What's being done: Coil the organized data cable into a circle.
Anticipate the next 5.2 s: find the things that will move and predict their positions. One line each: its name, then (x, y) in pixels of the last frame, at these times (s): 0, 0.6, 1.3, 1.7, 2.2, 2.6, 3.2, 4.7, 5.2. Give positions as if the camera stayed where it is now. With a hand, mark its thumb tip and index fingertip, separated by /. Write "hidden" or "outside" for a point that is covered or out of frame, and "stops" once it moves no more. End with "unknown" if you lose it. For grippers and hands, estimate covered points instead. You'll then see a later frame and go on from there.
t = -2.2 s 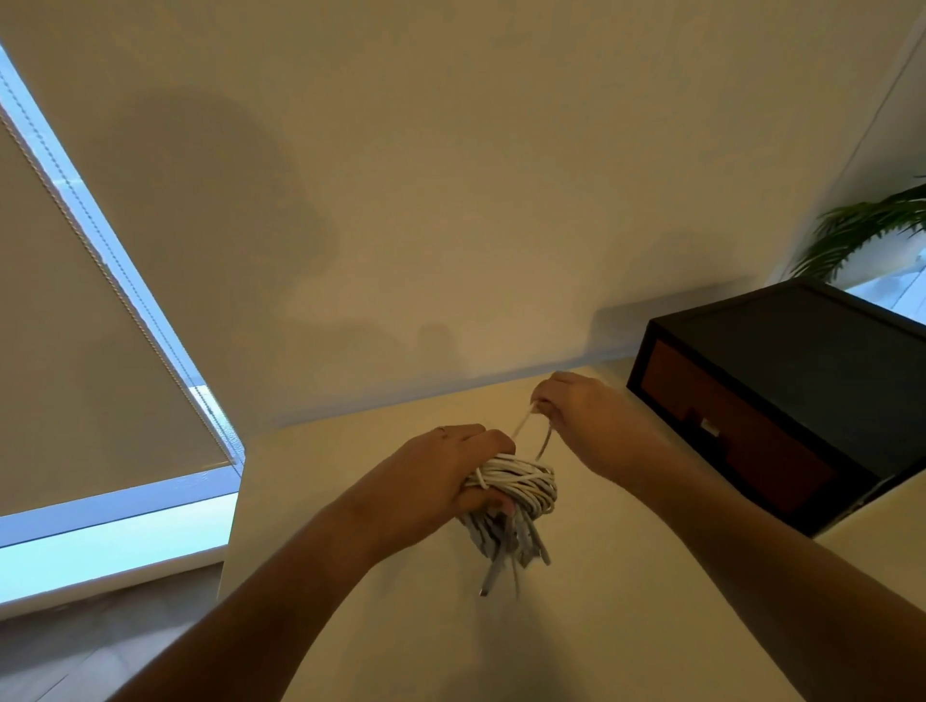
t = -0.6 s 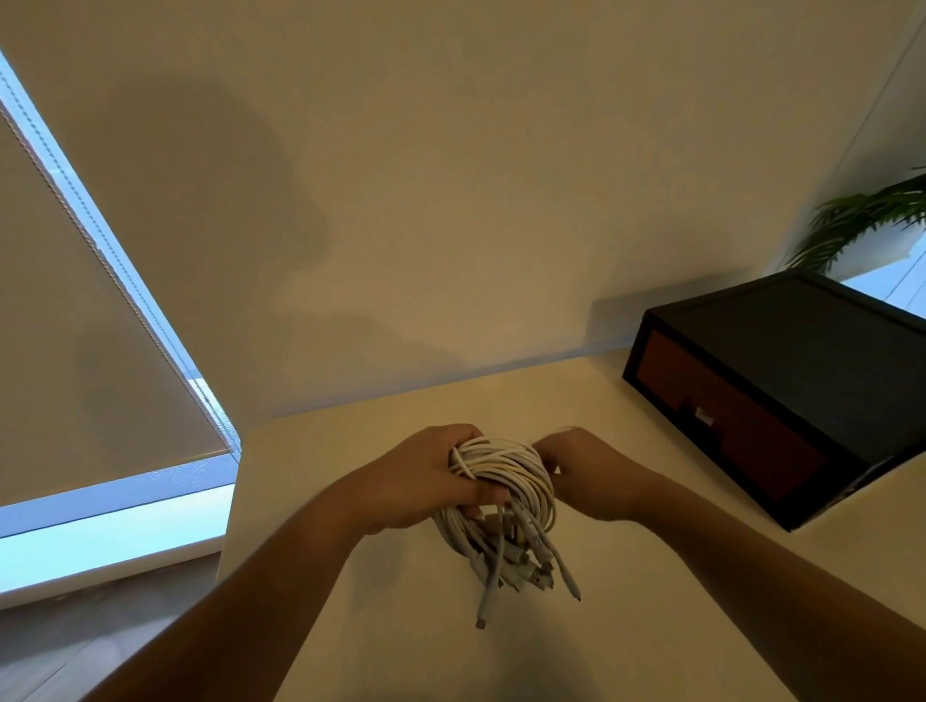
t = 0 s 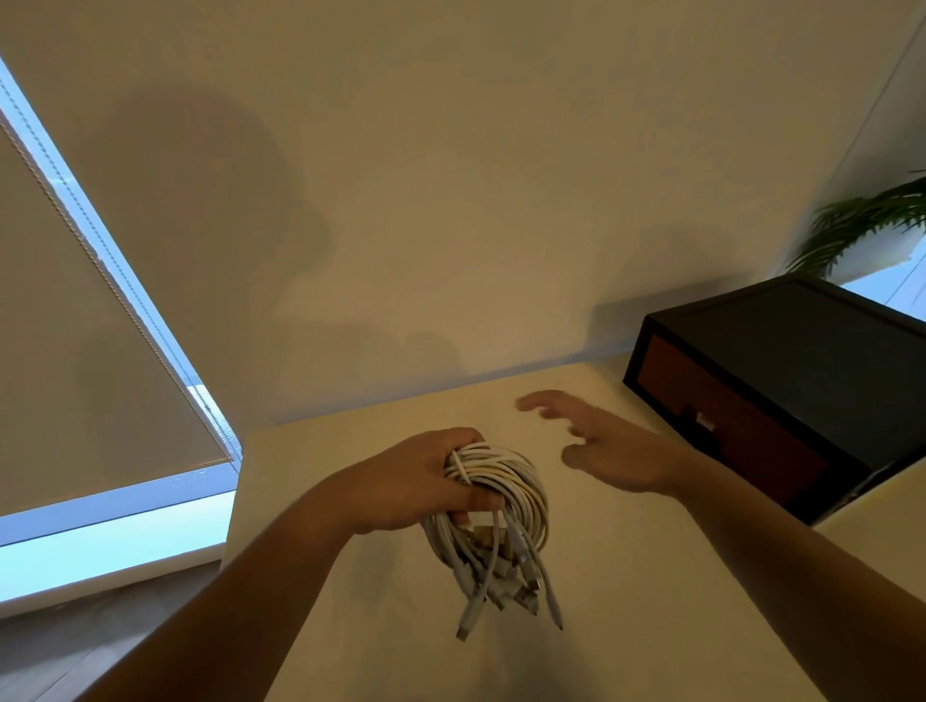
bundle of white data cables: (489, 514) (464, 490) (505, 520) (486, 503) (483, 504) (477, 504) (471, 496) (492, 468) (503, 496)
left hand: (505, 498)/(495, 479) (469, 464)/(464, 459) (517, 509)/(498, 475) (497, 477)/(476, 466) (489, 470)/(464, 477) (489, 467)/(460, 473) (490, 461)/(465, 460) (485, 458)/(467, 445) (487, 489)/(493, 444)
right hand: (561, 456)/(519, 413) (538, 436)/(541, 468) (500, 450)/(509, 491) (531, 421)/(538, 459) (529, 425)/(540, 460) (524, 417)/(521, 453) (535, 416)/(526, 448) (508, 456)/(494, 431) (516, 486)/(493, 494)

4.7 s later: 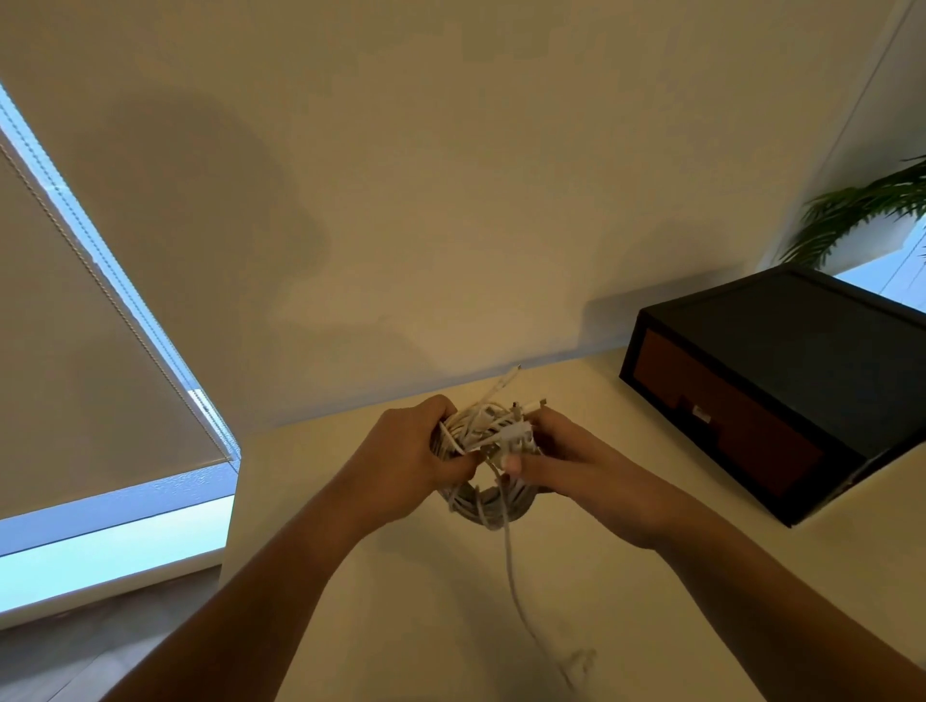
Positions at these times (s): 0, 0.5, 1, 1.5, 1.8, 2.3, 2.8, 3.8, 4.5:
bundle of white data cables: (488, 465) (499, 492) (514, 497) (487, 530) (474, 514) (458, 484) (440, 454) (449, 434) (475, 448)
left hand: (482, 455)/(463, 442) (484, 486)/(489, 441) (500, 489)/(514, 462) (493, 524)/(494, 485) (492, 499)/(466, 477) (485, 454)/(433, 456) (454, 430)/(431, 436) (451, 398)/(443, 414) (483, 419)/(471, 444)
right hand: (503, 452)/(489, 428) (513, 481)/(490, 491) (514, 453)/(503, 449) (604, 359)/(589, 366) (609, 349)/(594, 363) (603, 347)/(589, 363) (554, 407)/(549, 426) (495, 435)/(497, 445) (496, 456)/(473, 403)

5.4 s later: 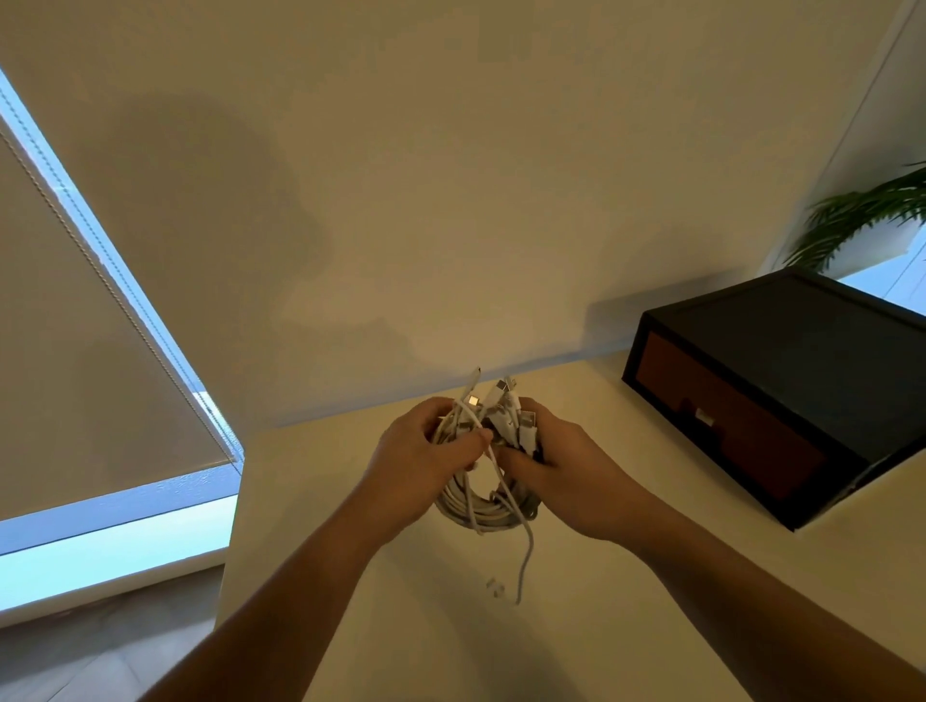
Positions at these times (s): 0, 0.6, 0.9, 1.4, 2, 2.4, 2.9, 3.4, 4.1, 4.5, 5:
bundle of white data cables: (486, 463) (493, 459) (498, 453) (498, 477) (487, 483) (489, 481) (484, 484) (492, 519) (502, 530) (512, 543) (483, 521)
left hand: (492, 428)/(484, 417) (494, 439)/(473, 424) (499, 438)/(510, 390) (535, 450)/(529, 441) (486, 448)/(494, 447) (498, 446)/(503, 437) (490, 447)/(507, 434) (504, 478)/(516, 452) (529, 488)/(516, 446) (548, 524)/(533, 432) (511, 468)/(483, 438)
right hand: (493, 442)/(481, 419) (499, 457)/(488, 414) (504, 441)/(497, 391) (501, 461)/(504, 442) (525, 412)/(488, 454) (513, 412)/(465, 464) (508, 442)/(502, 491) (553, 418)/(547, 435) (596, 378)/(577, 376) (570, 351)/(546, 352) (530, 351)/(501, 362)

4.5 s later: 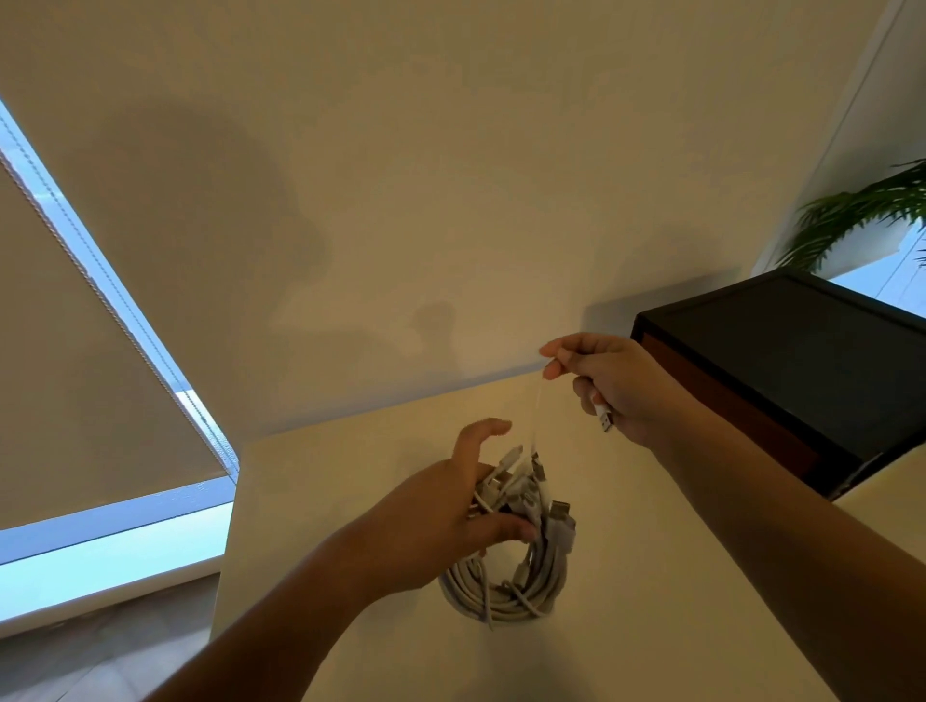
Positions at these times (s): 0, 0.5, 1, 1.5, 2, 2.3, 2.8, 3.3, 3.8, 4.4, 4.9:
bundle of white data cables: (506, 547) (478, 526) (456, 509) (468, 525) (476, 524) (478, 524) (482, 517) (484, 526) (488, 495) (494, 489) (491, 486)
left hand: (542, 528)/(527, 435) (505, 472)/(477, 442) (460, 449)/(465, 432) (483, 466)/(488, 446) (485, 461)/(494, 437) (493, 466)/(501, 443) (487, 454)/(497, 418) (502, 461)/(494, 453) (482, 431)/(484, 411) (470, 423)/(518, 443) (474, 435)/(498, 419)
right hand: (563, 354)/(539, 356) (522, 355)/(493, 367) (572, 387)/(540, 391) (552, 392)/(534, 406) (540, 433)/(520, 444) (512, 435)/(501, 434) (518, 433)/(519, 446) (520, 418)/(519, 431) (520, 428)/(509, 443) (515, 444)/(496, 428) (507, 445)/(478, 415)

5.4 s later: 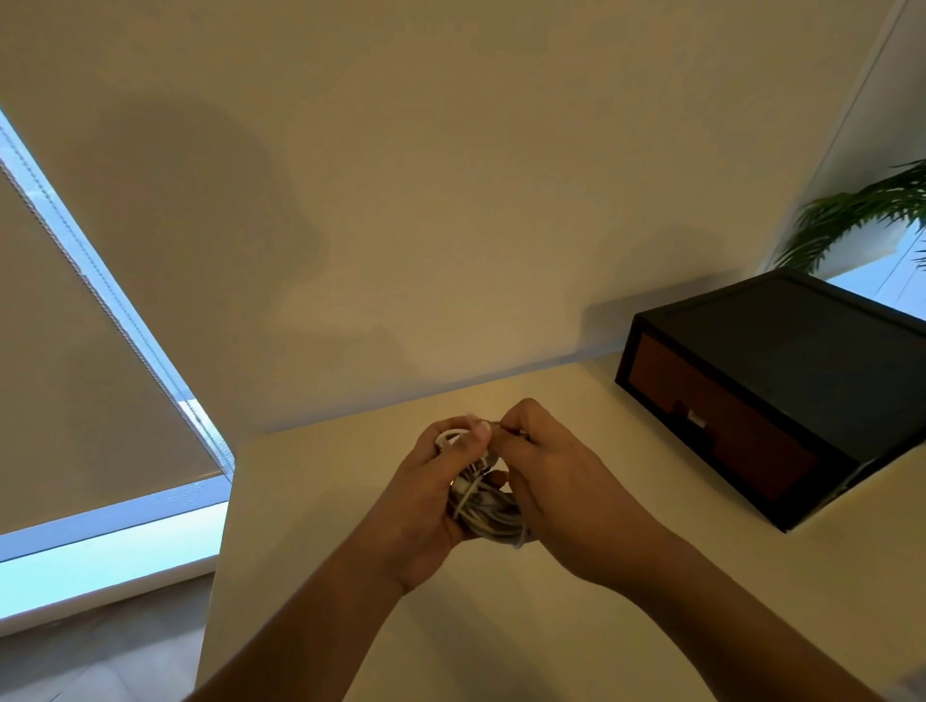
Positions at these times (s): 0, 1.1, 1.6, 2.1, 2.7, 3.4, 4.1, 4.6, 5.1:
bundle of white data cables: (482, 494) (483, 476) (495, 481) (507, 492) (504, 507) (514, 539) (491, 519) (491, 499) (495, 512)
left hand: (490, 431)/(499, 430) (463, 428)/(470, 421) (477, 449)/(478, 440) (516, 472)/(503, 435) (487, 487)/(492, 479) (507, 512)/(520, 486) (495, 488)/(500, 463) (488, 448)/(493, 455) (496, 477)/(491, 462)
right hand: (499, 461)/(471, 443) (507, 481)/(491, 478) (495, 479)/(512, 436) (515, 456)/(518, 446) (525, 469)/(498, 461) (531, 447)/(522, 454) (491, 505)/(479, 488) (505, 488)/(507, 428) (515, 474)/(486, 443)

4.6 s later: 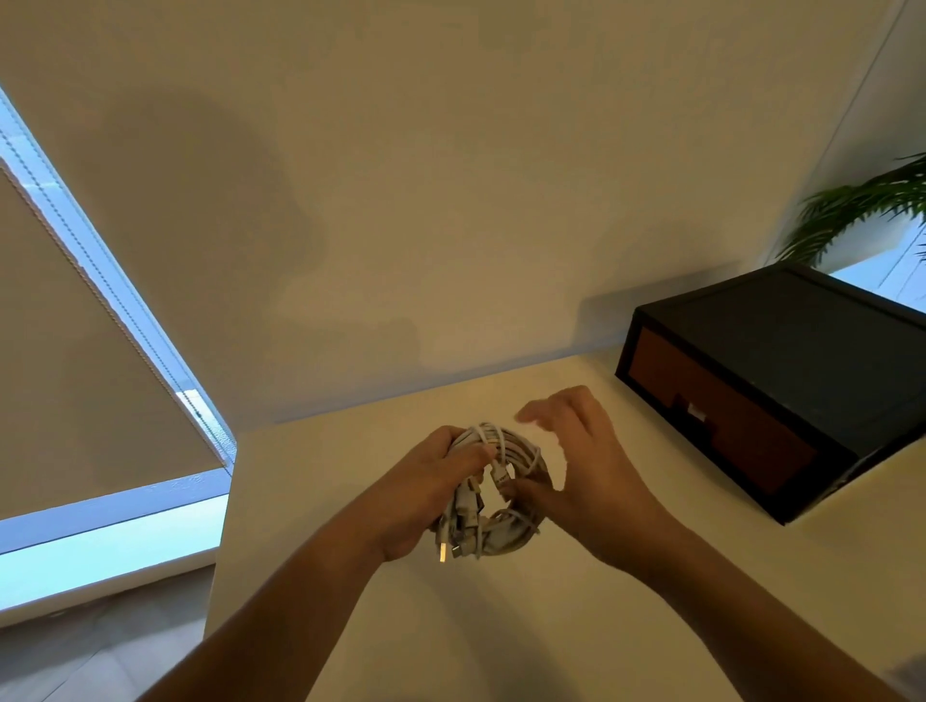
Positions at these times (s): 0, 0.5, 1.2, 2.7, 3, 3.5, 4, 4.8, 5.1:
bundle of white data cables: (491, 491) (494, 504) (477, 481) (477, 506) (482, 502) (490, 503) (491, 490) (526, 500) (582, 508)
left hand: (488, 440)/(493, 448) (496, 469)/(491, 455) (490, 445)/(473, 433) (492, 475)/(480, 464) (496, 470)/(490, 461) (490, 446)/(499, 447) (492, 439)/(499, 443) (503, 447)/(522, 442) (574, 473)/(578, 463)
right hand: (505, 480)/(507, 420) (515, 467)/(486, 435) (511, 489)/(490, 456) (512, 470)/(511, 464) (515, 458)/(511, 444) (516, 455)/(507, 441) (512, 440)/(498, 428) (556, 465)/(541, 459) (607, 477)/(594, 472)

